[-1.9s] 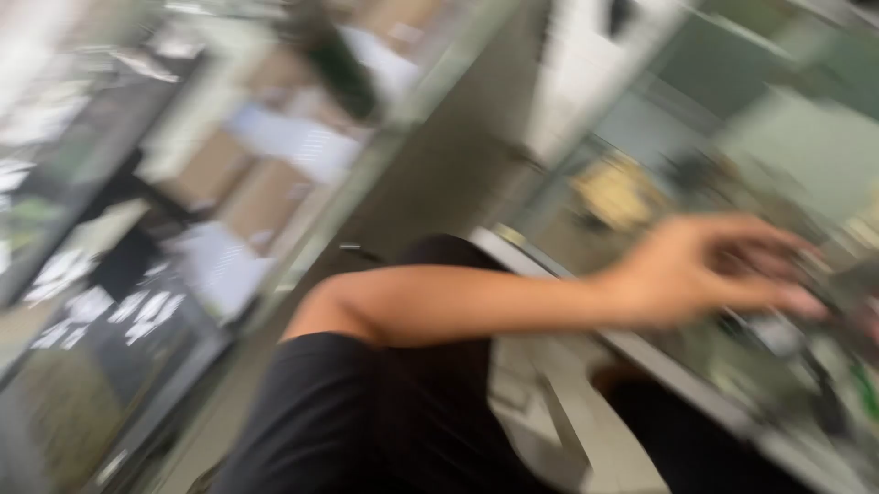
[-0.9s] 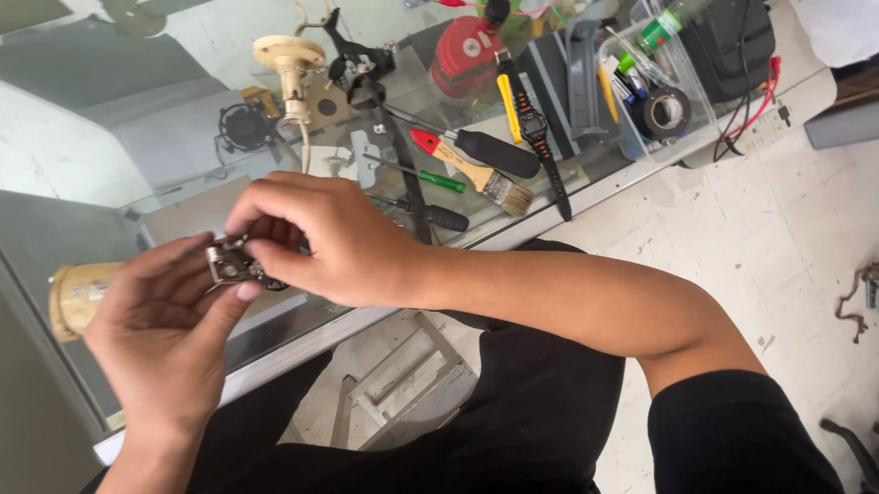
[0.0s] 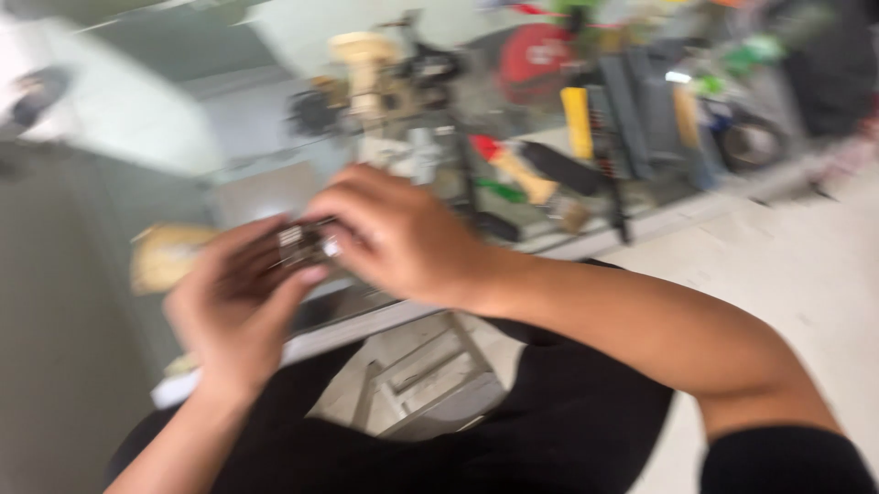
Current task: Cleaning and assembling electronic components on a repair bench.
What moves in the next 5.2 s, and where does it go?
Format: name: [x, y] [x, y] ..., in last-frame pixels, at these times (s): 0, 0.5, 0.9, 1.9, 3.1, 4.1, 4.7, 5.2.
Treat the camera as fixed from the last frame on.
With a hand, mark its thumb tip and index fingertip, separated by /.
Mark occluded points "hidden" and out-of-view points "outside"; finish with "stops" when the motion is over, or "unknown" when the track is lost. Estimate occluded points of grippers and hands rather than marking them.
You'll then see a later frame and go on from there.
small square circuit board: [301, 244] [310, 251] [291, 252] [289, 250] [305, 223] [236, 290] [224, 312] [215, 329]
round black LED ring board: hidden hidden hidden hidden [339, 233] [292, 284] [278, 306] [268, 321]
left hand: [327, 275]/[280, 219] [328, 284]/[286, 228] [309, 283]/[279, 223] [310, 277]/[278, 235] [315, 248]/[282, 211] [254, 320]/[233, 256] unknown
right hand: [328, 220]/[312, 216] [332, 225]/[322, 221] [316, 237]/[315, 239] [283, 258]/[316, 245] [546, 149]/[529, 120] [632, 185]/[637, 173] [629, 184]/[630, 168] [625, 185]/[627, 164]

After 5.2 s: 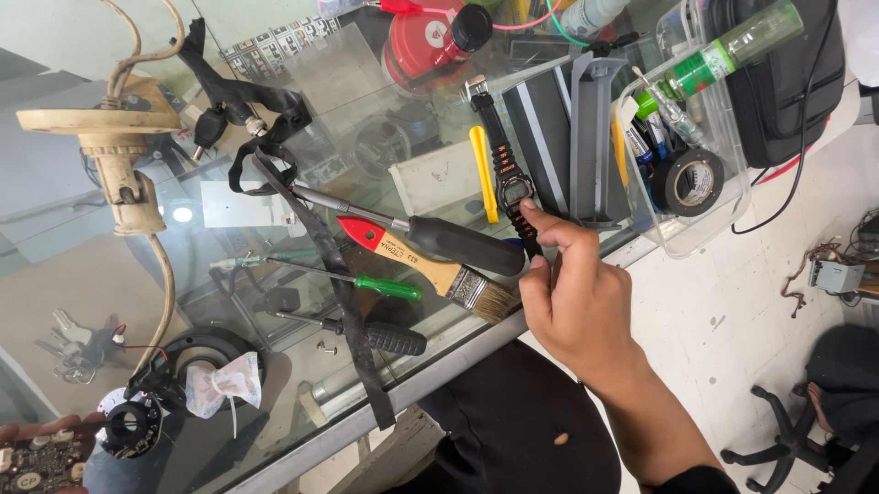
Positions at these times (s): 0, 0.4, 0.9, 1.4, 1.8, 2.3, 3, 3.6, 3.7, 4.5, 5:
small square circuit board: [44, 464] [48, 455] [62, 459] [69, 461] [73, 456] [76, 455] [88, 451] [91, 450] [90, 449] outside outside
round black LED ring board: [129, 424] [135, 410] [144, 417] [152, 421] [155, 417] [152, 415] [159, 410] [164, 404] [163, 403] outside outside
left hand: [23, 422]/[78, 417] [31, 412]/[80, 412] [46, 413]/[94, 414] [52, 451]/[78, 418] [66, 411]/[112, 406] [66, 409]/[112, 411] [69, 404]/[121, 409] [75, 402]/[126, 409] [71, 401]/[122, 409] outside outside
right hand: [547, 264]/[548, 244] [554, 258]/[552, 212] [550, 249]/[545, 206] [553, 250]/[525, 207] [554, 251]/[526, 209] [547, 252]/[522, 220] [544, 253]/[515, 212] [546, 250]/[523, 206] [545, 252]/[517, 206] [593, 389]/[589, 363] outside

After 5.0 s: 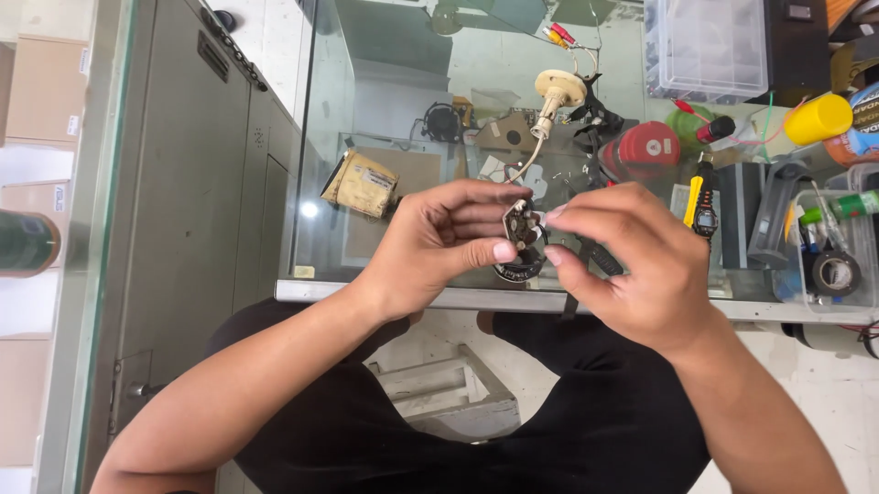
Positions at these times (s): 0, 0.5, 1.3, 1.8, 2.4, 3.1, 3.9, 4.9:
small square circuit board: [522, 226] [525, 235] [524, 234] [518, 229] [511, 225] [512, 230] [527, 275] [530, 269]
round black LED ring board: [519, 265] [533, 257] [501, 260] [507, 278] [500, 284] [488, 261] [515, 277] [540, 284]
left hand: [514, 257]/[522, 194] [514, 267]/[526, 201] [520, 264]/[508, 202] [512, 260]/[506, 213] [511, 244]/[504, 207] [516, 256]/[504, 214] [523, 289]/[516, 233] [521, 295]/[520, 239]
right hand: [556, 238]/[559, 219] [551, 235]/[551, 227] [533, 241]/[549, 237] [532, 242]/[542, 237] [527, 237]/[540, 244] [519, 245]/[541, 247] [542, 262]/[553, 257] [544, 257]/[551, 264]

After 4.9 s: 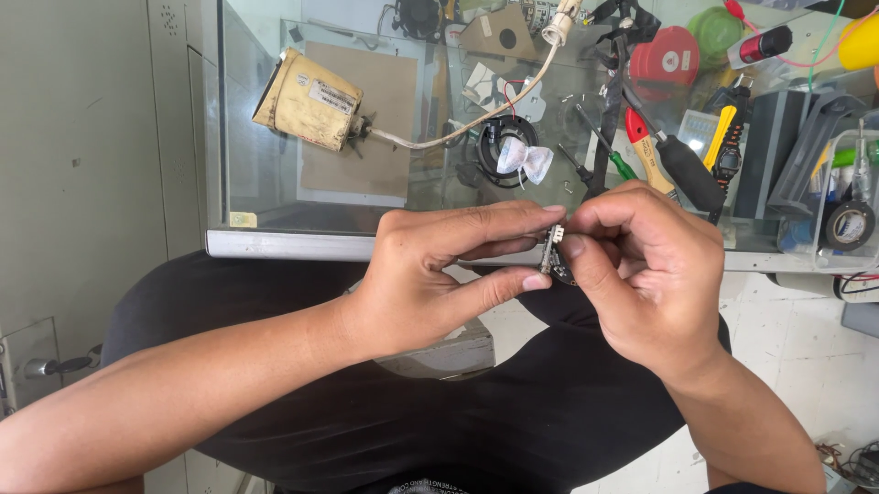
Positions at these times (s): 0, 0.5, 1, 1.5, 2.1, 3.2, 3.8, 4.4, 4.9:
small square circuit board: [552, 250] [564, 266] [534, 221] [537, 220] [534, 207] [515, 189] [523, 200] [489, 171] [518, 227]
round black LED ring board: [564, 272] [578, 282] [600, 254] [568, 211] [579, 123] [520, 233] [522, 241] [557, 184] [553, 178]
left hand: [542, 289]/[548, 213] [559, 301]/[566, 224] [533, 265]/[535, 182] [520, 244]/[541, 169] [522, 236]/[540, 156] [513, 213]/[504, 138] [527, 219]/[514, 155] [510, 207]/[476, 138] [509, 247]/[496, 231]
right hand: [569, 230]/[577, 239] [590, 240]/[595, 247] [616, 228]/[622, 225] [587, 184]/[587, 177] [618, 115]/[619, 107] [556, 203]/[542, 187] [548, 210]/[552, 209] [598, 151]/[586, 143] [596, 154]/[584, 146]

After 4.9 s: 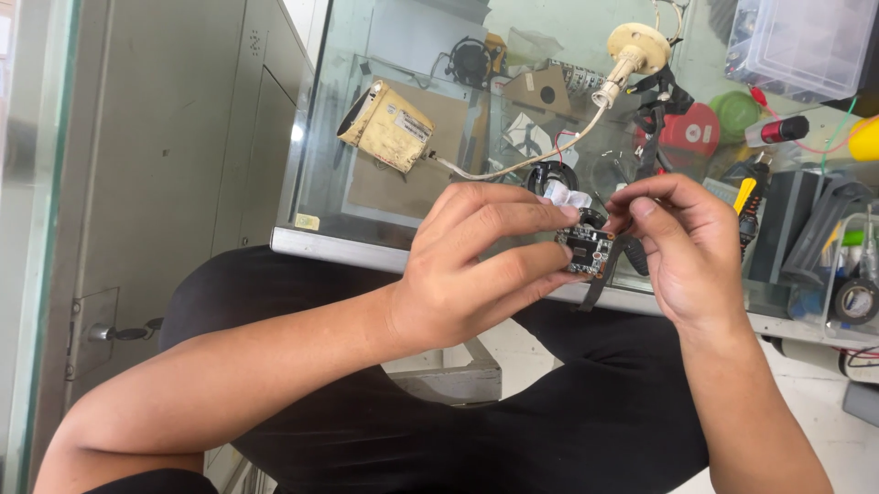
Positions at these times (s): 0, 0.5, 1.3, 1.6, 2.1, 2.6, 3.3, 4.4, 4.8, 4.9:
small square circuit board: [584, 251] [575, 242] [558, 262] [559, 269] [521, 198] [512, 142] [526, 164] [558, 182] [546, 174] [542, 161]
round black LED ring board: [593, 220] [620, 212] [618, 212] [617, 214] [624, 198] [586, 160] [585, 168] stops
left hand: [574, 267]/[563, 253] [565, 256]/[547, 245] [564, 289]/[506, 260] [566, 295]/[509, 267] [538, 209]/[520, 148] [499, 156]/[518, 128] [512, 164]/[546, 148] [535, 190]/[552, 151] [536, 186]/[543, 138] [530, 176]/[540, 130]
right hand: [635, 202]/[624, 194] [682, 193]/[666, 186] [677, 193]/[665, 186] [677, 192]/[665, 187] [680, 177]/[668, 170] [623, 161]/[612, 147] [615, 177]/[604, 157] [719, 183]/[713, 159] [719, 182]/[708, 170] [740, 170]/[716, 184]

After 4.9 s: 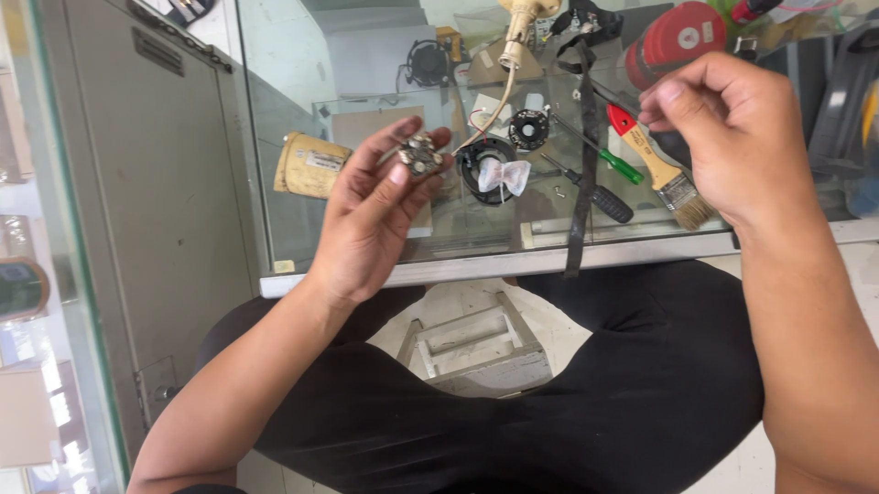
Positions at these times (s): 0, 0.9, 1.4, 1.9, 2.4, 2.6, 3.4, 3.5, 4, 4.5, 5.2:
small square circuit board: [419, 155] [369, 205] [310, 163] [261, 128] [384, 175] [440, 206] [461, 208] [459, 207] [455, 206] [453, 210] [447, 208]
orange and green spray can: [21, 291] [21, 291] [21, 291] outside [548, 299] [551, 328] [549, 303] [552, 315] [567, 336] [573, 365] [568, 340]
left hand: [405, 174]/[412, 126] [338, 229]/[363, 134] [356, 143]/[334, 47] [247, 140]/[261, 91] [363, 186]/[383, 134] [420, 213]/[437, 177] [441, 219]/[463, 179] [439, 219]/[461, 179] [438, 220]/[455, 180] [437, 223]/[454, 181] [428, 212]/[425, 214]
right hand: [666, 80]/[650, 103] [416, 328]/[427, 239] outside outside [462, 332]/[511, 224] [472, 344]/[517, 264] [472, 307]/[506, 232] [479, 323]/[514, 245] [510, 339]/[541, 266] [520, 369]/[554, 288] [516, 345]/[570, 261]

